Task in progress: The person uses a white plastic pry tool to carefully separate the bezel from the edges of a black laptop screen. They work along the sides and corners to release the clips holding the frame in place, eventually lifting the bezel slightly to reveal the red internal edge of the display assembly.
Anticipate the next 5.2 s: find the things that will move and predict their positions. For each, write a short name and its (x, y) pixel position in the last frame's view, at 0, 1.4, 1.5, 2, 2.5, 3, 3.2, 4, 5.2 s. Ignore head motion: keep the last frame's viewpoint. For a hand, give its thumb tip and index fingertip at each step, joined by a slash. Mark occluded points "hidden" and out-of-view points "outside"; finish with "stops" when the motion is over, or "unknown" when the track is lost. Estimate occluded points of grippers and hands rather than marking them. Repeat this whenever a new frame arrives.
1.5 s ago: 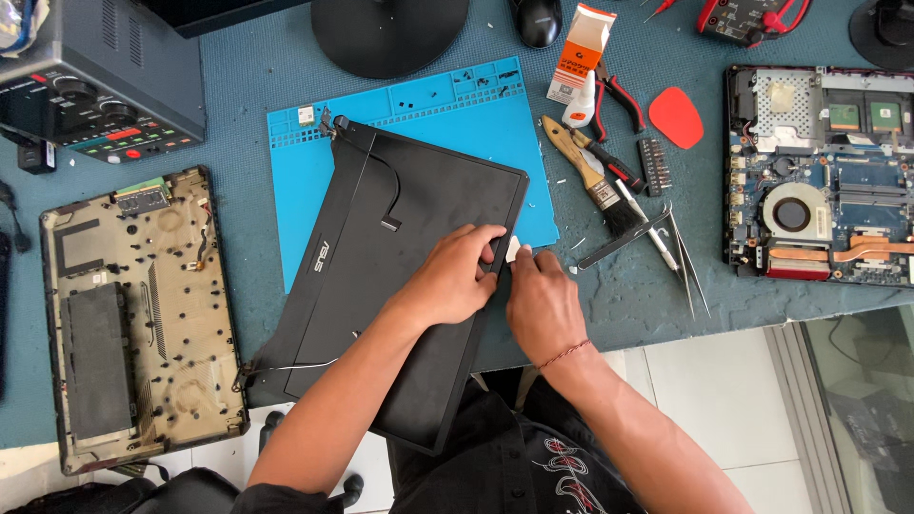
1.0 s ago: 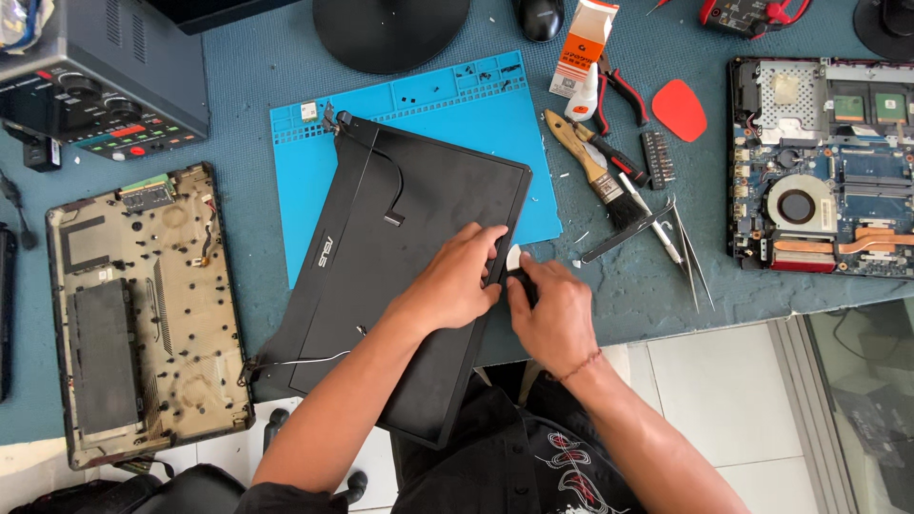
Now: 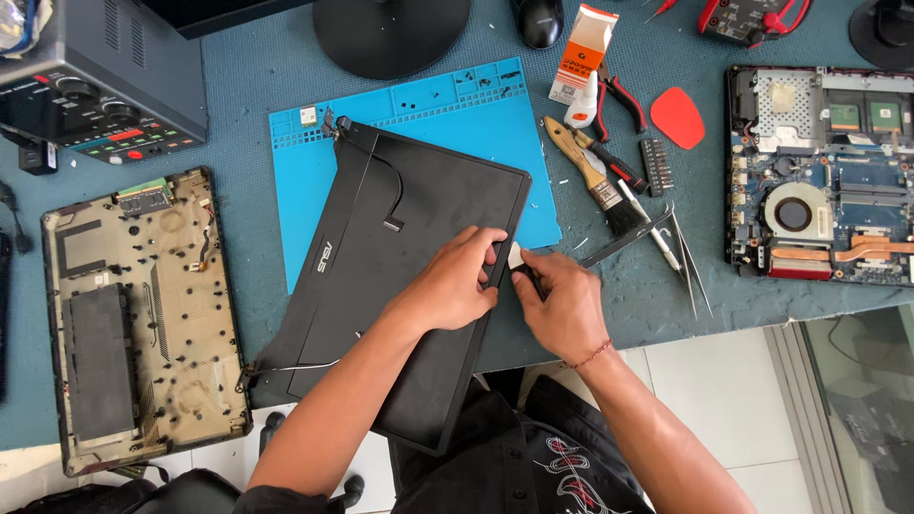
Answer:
pry tool with white blade and black handle: (527, 273) (523, 270) (525, 263) (532, 244) (537, 237) (538, 222) (538, 222) (535, 214) (543, 182)
left hand: (492, 292)/(496, 241) (496, 292)/(485, 271) (499, 290)/(486, 272) (496, 287)/(487, 265) (497, 288)/(486, 264) (496, 287)/(485, 273) (495, 287)/(484, 273) (501, 280)/(485, 263) (500, 278)/(484, 261)
right hand: (519, 277)/(521, 253) (518, 277)/(522, 255) (520, 269)/(524, 248) (524, 248)/(527, 232) (523, 242)/(530, 225) (533, 226)/(533, 212) (530, 225)/(532, 212) (530, 215)/(532, 205) (533, 186)/(536, 176)

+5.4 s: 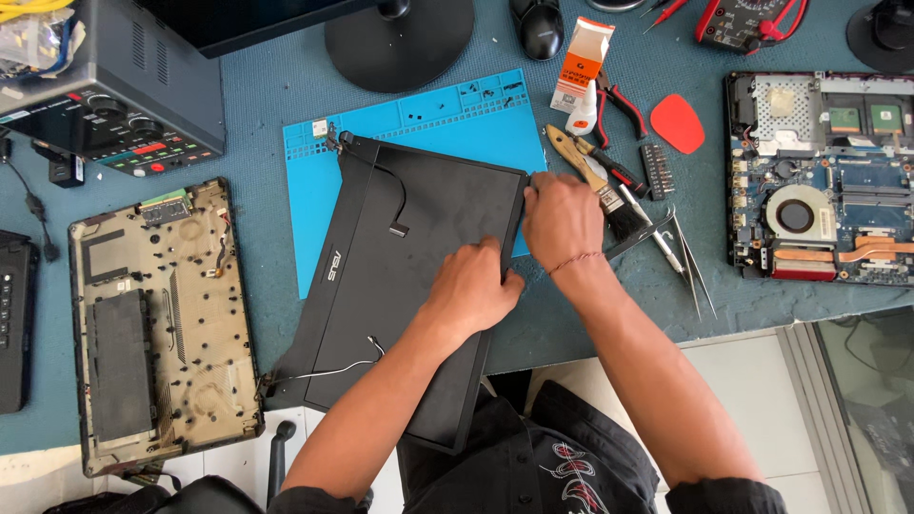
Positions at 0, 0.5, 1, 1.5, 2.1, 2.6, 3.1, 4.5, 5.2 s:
black ASUS laptop screen assembly: (403, 286) (402, 284) (402, 286) (402, 291) (403, 283) (401, 291) (401, 299) (367, 270) (375, 285)
pry tool with white blade and black handle: (533, 183) (554, 220) (556, 238) stops
left hand: (505, 275)/(490, 265) (511, 260)/(495, 259) (515, 285)/(492, 272) (496, 297)/(492, 260) (425, 433)/(439, 412) (411, 438)/(385, 421) (271, 426)/(279, 407) (240, 343)/(215, 356) (310, 403)/(228, 376)
right hand: (533, 193)/(535, 187) (549, 220)/(554, 208) (514, 250)/(517, 253) (515, 236)/(516, 267) (505, 163)/(517, 157) (521, 155)/(520, 151) (563, 179)/(549, 178) (552, 262)/(541, 236) (536, 338)/(527, 324)

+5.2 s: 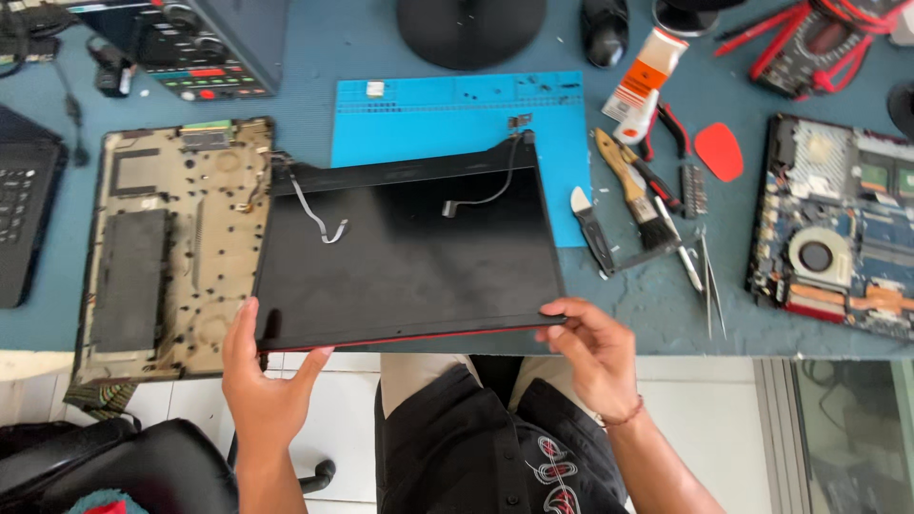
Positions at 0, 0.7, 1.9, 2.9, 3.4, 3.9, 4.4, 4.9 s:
black ASUS laptop screen assembly: (410, 246) (410, 260) (413, 259) (416, 262) stops
pry tool with white blade and black handle: (591, 230) (591, 230) (603, 308) (565, 365) (564, 361) (582, 358) (600, 352) (603, 341)
left hand: (322, 348)/(250, 303) (525, 350)/(525, 339) (536, 339)/(527, 342) (538, 340)/(538, 333) (537, 341)/(535, 338) (544, 340)/(534, 336) (546, 340)/(542, 331) (546, 339)/(546, 332)
right hand: (553, 328)/(547, 313) (558, 346)/(546, 322) (588, 328)/(597, 298) (557, 372)/(565, 347) (558, 370)/(563, 344) (571, 358)/(569, 333) (578, 344)/(568, 328) (583, 341)/(574, 323)

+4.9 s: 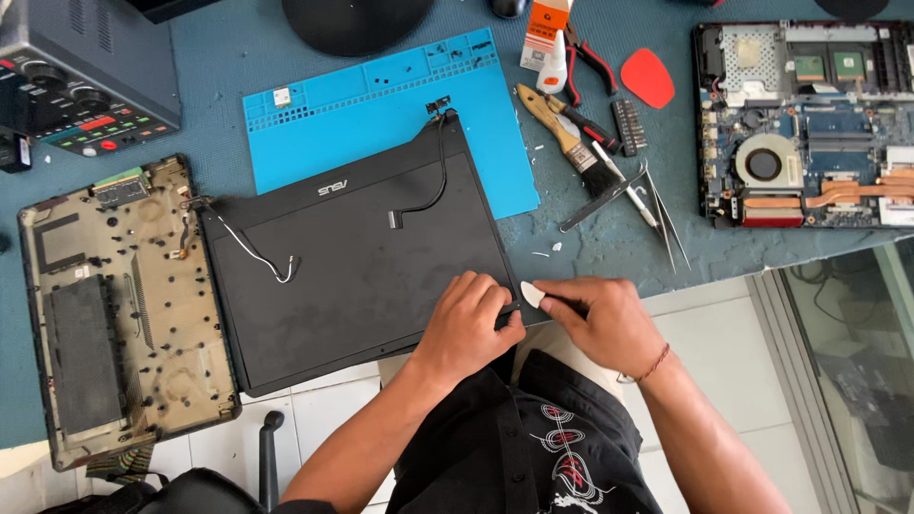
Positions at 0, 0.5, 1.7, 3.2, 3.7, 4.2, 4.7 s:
pry tool with white blade and black handle: (553, 303) (552, 303) (513, 355) (551, 309) (541, 311) (547, 300) (545, 292)
left hand: (510, 310)/(507, 303) (512, 309)/(508, 305) (492, 319)/(501, 308) (519, 315)/(504, 304) stops
right hand: (546, 303)/(534, 287) (542, 302)/(532, 289) (520, 337)/(525, 336) (549, 308)/(537, 300) (537, 310)/(526, 300) (538, 299)/(527, 294) (543, 293)/(531, 284)

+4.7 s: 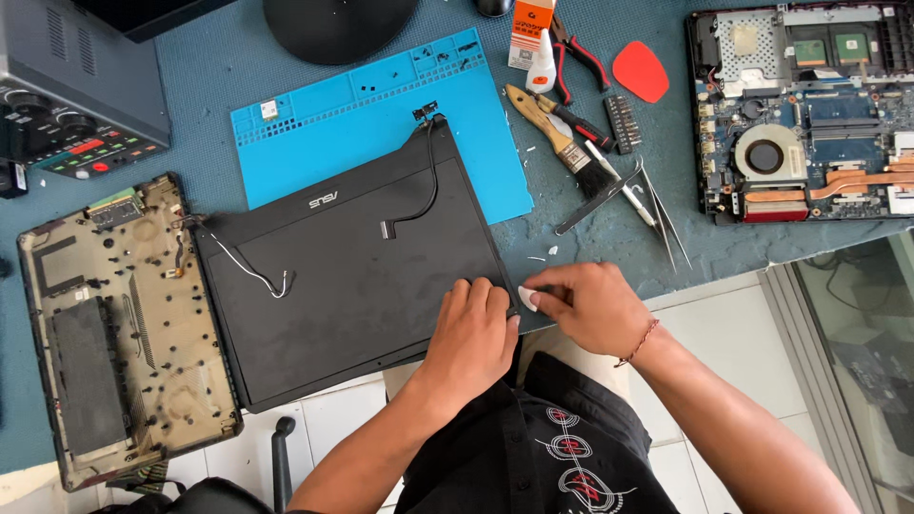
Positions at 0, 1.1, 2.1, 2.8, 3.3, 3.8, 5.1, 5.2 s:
pry tool with white blade and black handle: (543, 297) (541, 296) (536, 289) (530, 312) (539, 314) (537, 314) (562, 289) (568, 292)
left hand: (517, 318)/(501, 315) (517, 317)/(499, 316) (516, 320)/(503, 314) (517, 322)/(496, 313) (516, 319)/(498, 312) (514, 318)/(497, 313) (497, 271)/(500, 274) (510, 270)/(486, 279)
right hand: (540, 298)/(528, 289) (529, 297)/(515, 282) (523, 289)/(516, 284) (525, 315)/(516, 310) (531, 317)/(519, 305) (528, 311)/(517, 311) (555, 292)/(536, 280) (555, 300)/(537, 276)

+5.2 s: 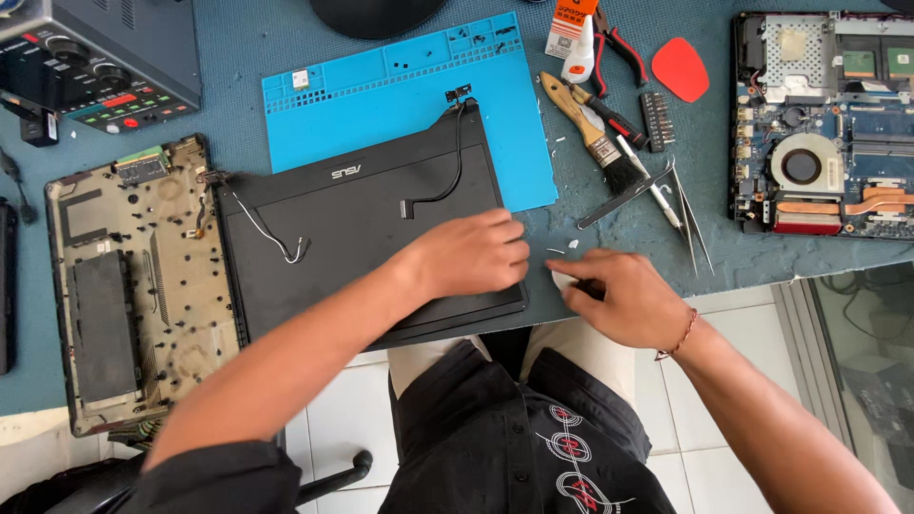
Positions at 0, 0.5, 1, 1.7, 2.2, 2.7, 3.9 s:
pry tool with white blade and black handle: (583, 287) (561, 287) (558, 287) (557, 286) (559, 290) (557, 303) (553, 287)
left hand: (526, 259)/(501, 266) (526, 275)/(516, 265) (523, 276)/(513, 266) (525, 280)/(513, 268) (525, 278)/(515, 267) (530, 281)/(520, 266) (523, 346)/(511, 268)
right hand: (569, 293)/(553, 268) (557, 287)/(555, 280) (552, 290)/(550, 282) (550, 287)/(541, 283) (550, 290)/(541, 286) (547, 302)/(539, 296) (544, 285)/(530, 279)

